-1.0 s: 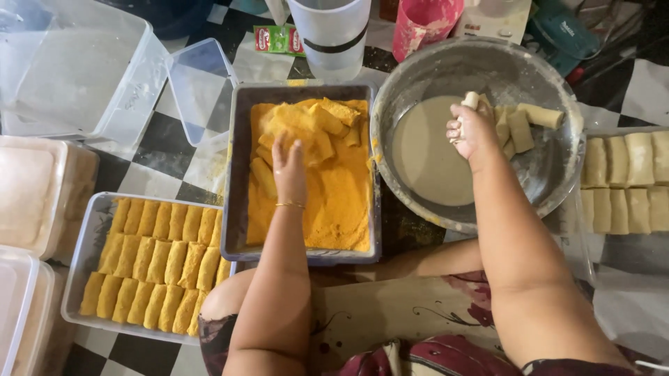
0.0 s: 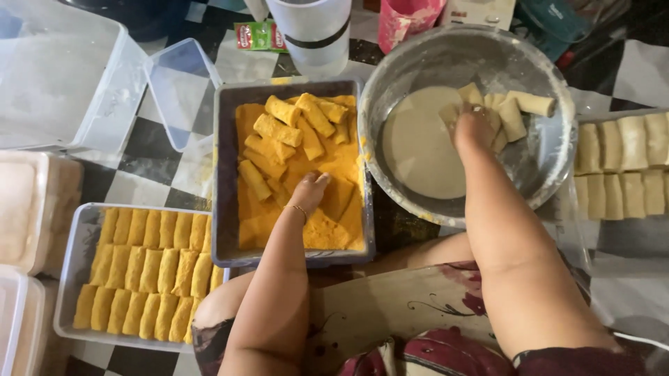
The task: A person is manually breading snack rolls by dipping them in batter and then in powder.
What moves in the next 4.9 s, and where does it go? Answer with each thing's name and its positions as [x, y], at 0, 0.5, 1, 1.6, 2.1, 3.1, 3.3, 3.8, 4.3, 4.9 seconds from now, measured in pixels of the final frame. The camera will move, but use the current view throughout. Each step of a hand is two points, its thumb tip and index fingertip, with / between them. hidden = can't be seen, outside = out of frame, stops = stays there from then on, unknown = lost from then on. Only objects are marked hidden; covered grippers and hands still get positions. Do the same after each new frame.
snack roll: [317, 186] [290, 163] [271, 169] stops
snack roll: [460, 117] [454, 109] [351, 186] [324, 183] [341, 202] [255, 142] stops
snack roll: hidden hidden [482, 97] [475, 98] [459, 114] [341, 187] [336, 181] [337, 195] [305, 164] [258, 197]
snack roll: hidden hidden hidden hidden hidden [491, 111] [486, 113] [474, 118] [452, 140] [449, 111]
left hand: [331, 174]/[324, 175] [311, 178]/[289, 174] [319, 170]/[326, 192] [333, 175]/[321, 173] [352, 210]/[338, 193] [345, 194]/[339, 183] [345, 184]/[330, 180] [347, 193]/[335, 178] [319, 181]/[309, 172] [361, 206]/[341, 187]
right hand: [451, 123]/[464, 109] [458, 97]/[454, 93] [358, 177]/[347, 170] [468, 111]/[481, 92] [466, 110]/[472, 110] [402, 118]/[391, 117] [463, 109]/[477, 95] [470, 127]/[478, 114] [452, 137]/[453, 128] [430, 122]/[448, 82]

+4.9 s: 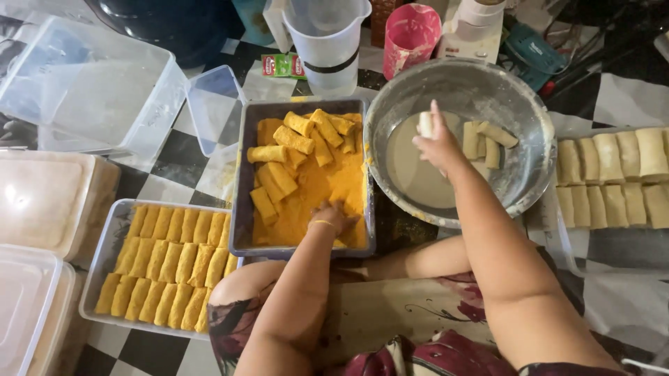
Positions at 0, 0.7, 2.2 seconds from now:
snack roll: [425, 126] [336, 193] [346, 210]
snack roll: [470, 140] [465, 139] [435, 134]
left hand: [358, 220]/[340, 203] [344, 198]/[333, 195] [350, 219]/[347, 203]
right hand: [415, 140]/[430, 107] [460, 150]/[472, 139] [457, 112]/[424, 122]

